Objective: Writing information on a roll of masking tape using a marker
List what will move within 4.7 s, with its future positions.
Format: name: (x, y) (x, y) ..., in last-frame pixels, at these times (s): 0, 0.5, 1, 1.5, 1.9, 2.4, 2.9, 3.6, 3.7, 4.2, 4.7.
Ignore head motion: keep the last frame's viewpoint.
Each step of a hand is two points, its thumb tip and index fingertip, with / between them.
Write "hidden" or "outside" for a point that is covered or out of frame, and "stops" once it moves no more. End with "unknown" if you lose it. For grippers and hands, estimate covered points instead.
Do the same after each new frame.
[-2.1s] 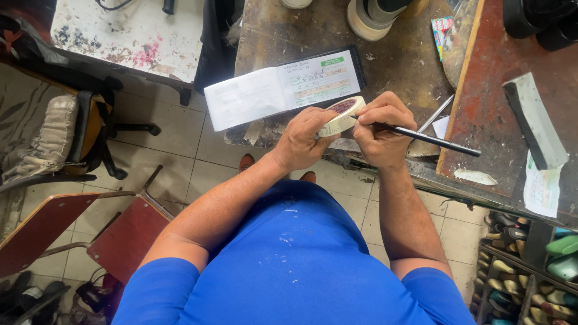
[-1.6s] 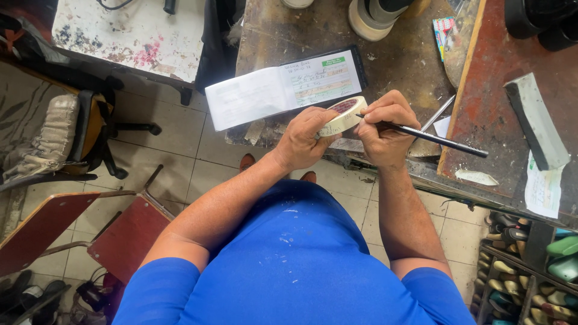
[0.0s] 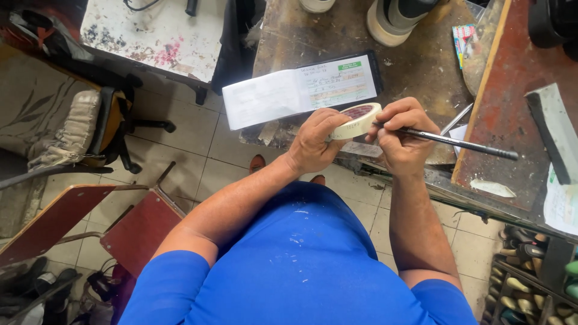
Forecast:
long black marker pen: (445, 140) (429, 146) (431, 144) (437, 141) (437, 140) (438, 139) (441, 135) (439, 139) (439, 139) (428, 143) (430, 144)
left hand: (351, 137)/(353, 120) (350, 134)/(352, 121) (352, 134)/(352, 122) (353, 135)/(353, 121) (353, 135)/(353, 121) (353, 134)/(353, 122) (353, 134)/(352, 122) (353, 138)/(346, 128) (352, 136)/(345, 128) stops
right hand: (377, 126)/(387, 129) (368, 124)/(374, 128) (371, 124)/(374, 129) (375, 121)/(379, 128) (376, 117)/(380, 126) (379, 114)/(384, 123) (380, 112)/(389, 120) (372, 121)/(381, 124) (375, 119)/(384, 124) (367, 123)/(373, 128) (371, 121)/(375, 128)

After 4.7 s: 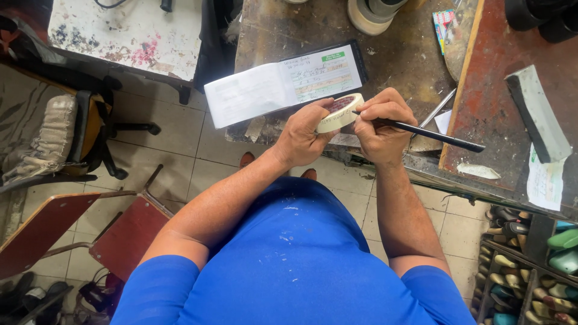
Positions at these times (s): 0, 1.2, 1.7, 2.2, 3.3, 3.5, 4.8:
long black marker pen: (418, 131) (424, 126) (425, 125) (422, 123) (425, 118) (434, 117) (430, 119)
right hand: (358, 112)/(363, 118) (361, 107)/(368, 115) (363, 106)/(370, 114) (362, 105)/(369, 112) (358, 115)/(369, 117) (370, 108)/(380, 112) (366, 108)/(376, 114)

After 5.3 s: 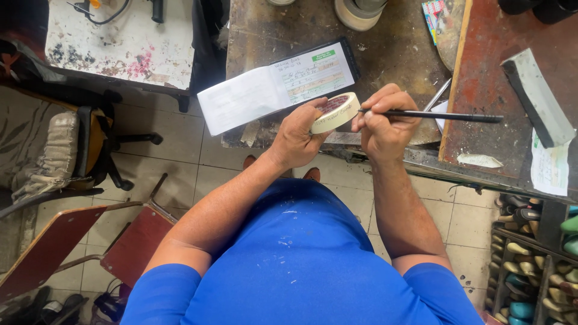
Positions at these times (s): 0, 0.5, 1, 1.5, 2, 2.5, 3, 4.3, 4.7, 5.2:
long black marker pen: (431, 115) (419, 117) (426, 117) (421, 127) (413, 130) (432, 102) (426, 97) (428, 98) (419, 108) (413, 109)
left hand: (332, 126)/(323, 124) (333, 127)/(324, 124) (333, 126)/(324, 123) (334, 127)/(327, 112) (332, 126)/(328, 106) (331, 123)/(324, 115) (328, 124)/(320, 127) (329, 120)/(331, 112) (338, 117)/(335, 97) (337, 118)/(335, 98)
right hand: (363, 111)/(374, 113) (354, 108)/(364, 113) (365, 109)/(375, 110) (356, 116)/(366, 119) (344, 120)/(355, 122) (370, 104)/(380, 105) (363, 102)/(375, 103) (358, 101)/(370, 104) (354, 100)/(363, 105) (350, 101)/(356, 106)

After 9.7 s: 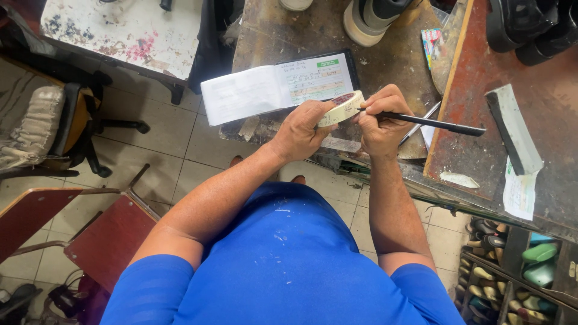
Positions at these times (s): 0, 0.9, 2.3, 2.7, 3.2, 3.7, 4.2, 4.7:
left hand: (338, 125)/(339, 107) (339, 124)/(341, 107) (338, 123)/(338, 106) (339, 123)/(339, 107) (338, 123)/(338, 108) (338, 124)/(338, 108) (337, 125)/(336, 112) (337, 128)/(332, 118)

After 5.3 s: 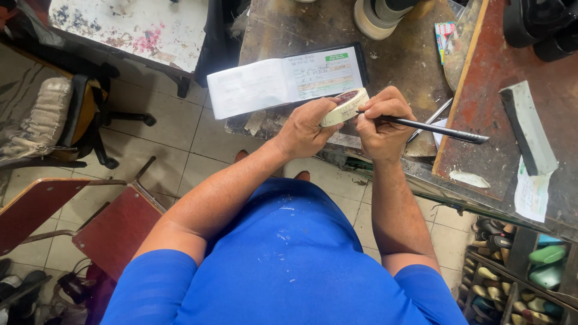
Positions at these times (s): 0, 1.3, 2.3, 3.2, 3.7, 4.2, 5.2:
long black marker pen: (422, 125) (430, 120) (427, 121) (420, 126) (423, 126) (425, 126) (430, 108)

